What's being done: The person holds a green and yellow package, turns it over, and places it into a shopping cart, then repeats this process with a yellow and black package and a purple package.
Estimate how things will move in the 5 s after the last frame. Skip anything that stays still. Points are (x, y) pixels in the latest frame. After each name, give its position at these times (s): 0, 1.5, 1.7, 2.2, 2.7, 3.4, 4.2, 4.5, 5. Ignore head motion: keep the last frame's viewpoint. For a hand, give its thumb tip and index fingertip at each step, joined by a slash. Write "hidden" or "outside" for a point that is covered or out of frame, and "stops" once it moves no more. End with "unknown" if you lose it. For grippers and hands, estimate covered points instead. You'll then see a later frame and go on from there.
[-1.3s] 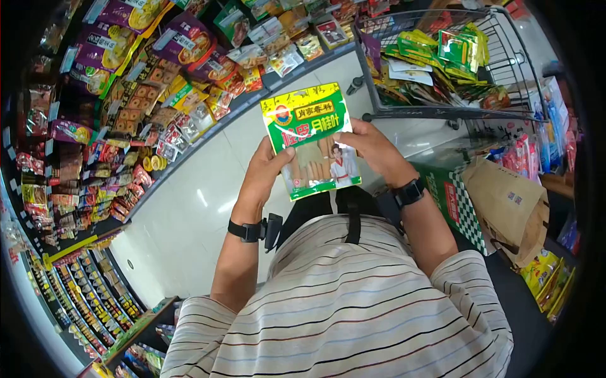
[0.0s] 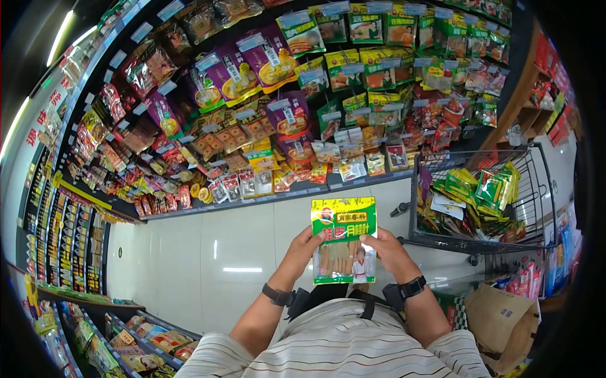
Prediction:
green and yellow cinnamon and bay leaf packet: (344, 240) (293, 186) (252, 162) (219, 130) (256, 104) (384, 97) (429, 139) (426, 150) (428, 166)
left hand: (324, 234)/(328, 227) (268, 200)/(273, 189) (232, 182)/(238, 173) (211, 155)/(216, 148) (241, 129)/(249, 124) (373, 124)/(371, 123) (422, 155)/(417, 157) (420, 165)/(415, 163) (420, 175)/(415, 175)
right hand: (362, 237)/(355, 230) (316, 195)/(312, 188) (276, 177)/(274, 173) (232, 139)/(233, 140) (279, 126)/(278, 132) (409, 133)/(403, 136) (443, 168)/(439, 173) (440, 178)/(434, 179) (437, 189)/(431, 188)

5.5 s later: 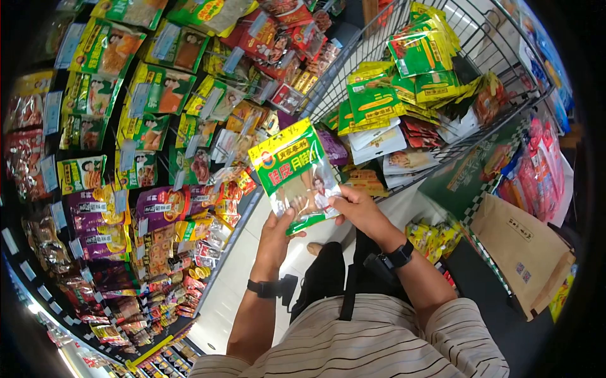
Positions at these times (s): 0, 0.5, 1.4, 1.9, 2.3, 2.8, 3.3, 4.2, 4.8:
green and yellow cinnamon and bay leaf packet: (296, 176) (306, 166) (306, 138) (301, 139) (296, 144) (271, 158) (260, 169) (234, 159) (232, 153)
left hand: (290, 210)/(292, 199) (299, 203)/(302, 192) (236, 119)/(230, 113) (226, 114)/(220, 110) (242, 146)/(244, 139) (238, 170)/(250, 165) (239, 179)/(245, 170) (217, 167)/(222, 162) (217, 159)/(221, 153)
right hand: (330, 200)/(325, 201) (343, 196)/(336, 188) (337, 166)/(334, 158) (333, 163)/(330, 157) (331, 169)/(328, 160) (310, 181)/(308, 171) (292, 188)/(289, 181) (259, 173)/(262, 169) (266, 173)/(266, 176)

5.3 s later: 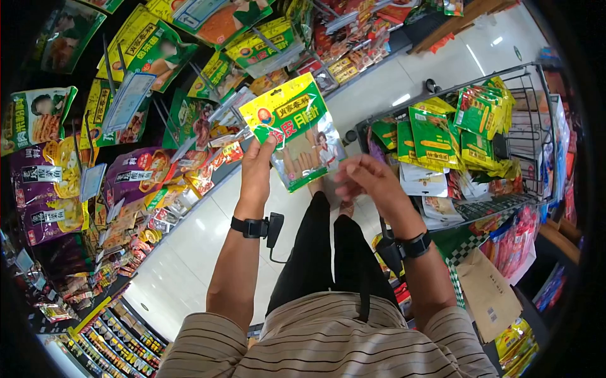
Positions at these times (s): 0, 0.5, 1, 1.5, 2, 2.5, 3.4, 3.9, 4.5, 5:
green and yellow cinnamon and bay leaf packet: (294, 132) (297, 127) (297, 131) (285, 125) (287, 101) (280, 94) (279, 74) (270, 61) (275, 61) (281, 58)
left hand: (272, 137)/(275, 126) (274, 133)/(277, 125) (274, 130)/(282, 120) (262, 124)/(266, 119) (266, 105)/(270, 102) (264, 100)/(268, 99) (262, 83)/(267, 81) (249, 67)/(255, 66) (249, 83)/(249, 84) (270, 58)/(269, 52)
right hand: (351, 166)/(342, 169) (344, 117)/(342, 110) (326, 135)/(319, 126) (302, 63)/(305, 40) (313, 62)/(315, 44) (303, 59)/(300, 55) (302, 57)/(300, 56) (314, 71)/(313, 63) (337, 136)/(333, 124) (345, 167)/(339, 153)

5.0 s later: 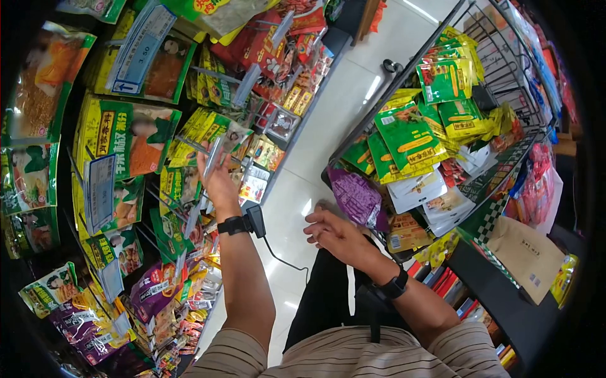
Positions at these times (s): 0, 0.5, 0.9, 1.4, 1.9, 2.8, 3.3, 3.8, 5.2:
green and yellow cinnamon and bay leaf packet: (221, 142) (219, 141) (217, 144) (218, 142) (215, 141) (206, 138) stops
left hand: (207, 154)/(206, 144) (207, 154)/(202, 145) (206, 168)/(197, 165) (211, 168)/(202, 162) (211, 147)/(197, 136) (278, 201)/(274, 189) (335, 241)/(337, 237) (381, 256)/(379, 257) (381, 276)/(379, 271)
right hand: (317, 235)/(308, 222) (318, 235)/(308, 223) (315, 238)/(306, 225) (315, 239)/(306, 228) (318, 240)/(309, 229) (319, 248)/(310, 236) (388, 260)/(377, 255) (442, 242)/(433, 241) (454, 159)/(446, 153)

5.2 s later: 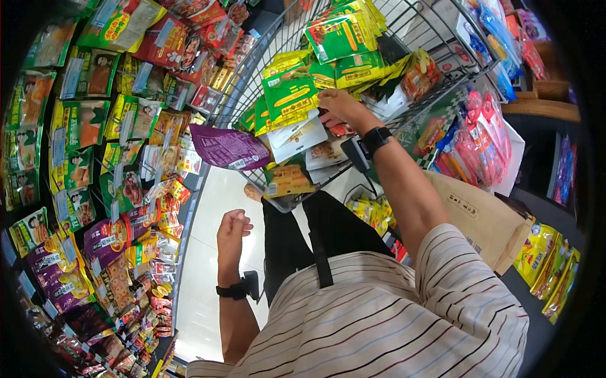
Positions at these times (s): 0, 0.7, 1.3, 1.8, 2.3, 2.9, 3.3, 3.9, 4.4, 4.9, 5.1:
green and yellow beef and lamb seasoning packet: (341, 36) (341, 36) (341, 36) (340, 35) (345, 34) (337, 33) (272, 17) (155, 221) (143, 272) (152, 291) (154, 294)
left hand: (240, 214)/(244, 213) (243, 222)/(246, 220) (242, 223)/(245, 221) (243, 221)/(247, 221) (247, 222)/(250, 222) (240, 221)/(244, 221) (211, 205)/(212, 197) (153, 239)/(156, 223) (146, 292)/(143, 274) (149, 310)/(146, 293) (151, 308)/(151, 294)
right hand: (318, 102)/(317, 100) (312, 59)/(314, 64) (299, 55)/(298, 50) (303, 40)/(304, 40) (303, 38)/(305, 40) (296, 21)/(297, 26) (270, 10)/(271, 20) (155, 219)/(155, 208) (155, 294)/(161, 285) (166, 305)/(170, 297) (168, 311)/(172, 302)

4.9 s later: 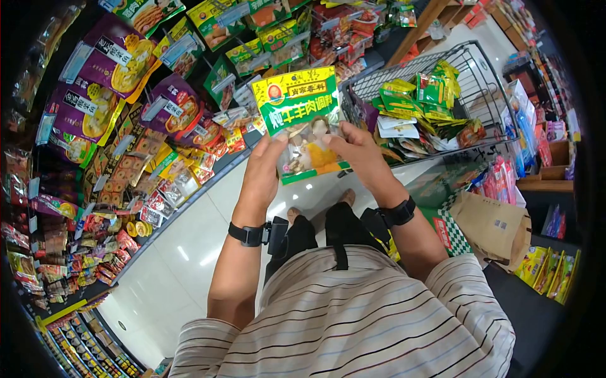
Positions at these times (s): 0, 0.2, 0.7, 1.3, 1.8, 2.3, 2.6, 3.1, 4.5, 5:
green and yellow beef and lamb seasoning packet: (302, 125) (307, 128) (334, 125) (377, 114) (406, 108) (424, 104) (427, 105) (421, 99) (341, 103) (309, 93)
left hand: (284, 137)/(291, 123) (286, 139)/(293, 129) (307, 133)/(314, 124) (347, 117)/(354, 118) (376, 111)/(380, 112) (400, 109)/(401, 109) (403, 108)/(404, 109) (400, 102)/(402, 104) (320, 114)/(327, 113) (256, 89)/(262, 91)
right hand: (327, 138)/(324, 140) (329, 141)/(326, 143) (349, 140)/(347, 143) (386, 127)/(381, 131) (408, 123)/(398, 121) (423, 120)/(413, 116) (427, 117)/(418, 115) (426, 111)/(417, 111) (353, 110)/(344, 111) (323, 97)/(319, 101)

